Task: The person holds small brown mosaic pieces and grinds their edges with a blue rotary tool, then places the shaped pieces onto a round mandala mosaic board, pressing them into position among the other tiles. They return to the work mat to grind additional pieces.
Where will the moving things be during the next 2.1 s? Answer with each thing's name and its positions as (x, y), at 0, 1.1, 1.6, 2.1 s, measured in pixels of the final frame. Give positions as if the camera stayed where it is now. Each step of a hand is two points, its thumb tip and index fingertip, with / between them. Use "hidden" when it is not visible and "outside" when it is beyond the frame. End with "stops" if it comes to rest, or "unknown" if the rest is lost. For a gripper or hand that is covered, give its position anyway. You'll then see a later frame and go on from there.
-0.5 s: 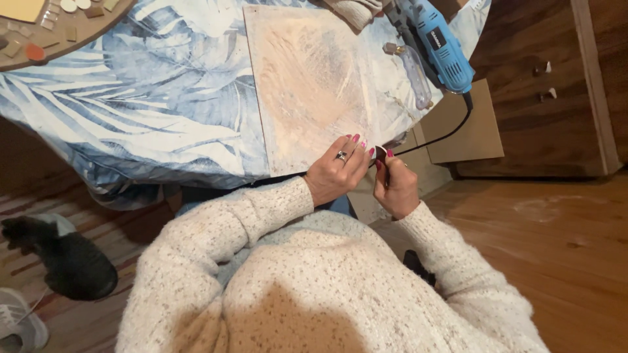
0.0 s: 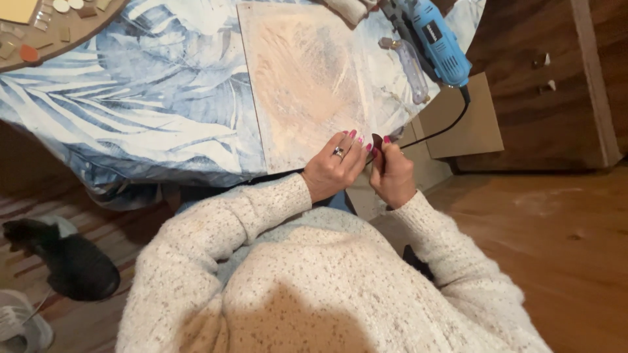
small brown mosaic tile piece: (377, 143) (434, 70) (437, 68) (407, 131)
left hand: (355, 161)/(363, 146) (352, 154)/(352, 120) (357, 155)/(355, 123) (357, 171)/(361, 144)
right hand: (376, 153)/(381, 149) (434, 79)/(431, 74) (437, 78)/(432, 70) (418, 127)/(409, 131)

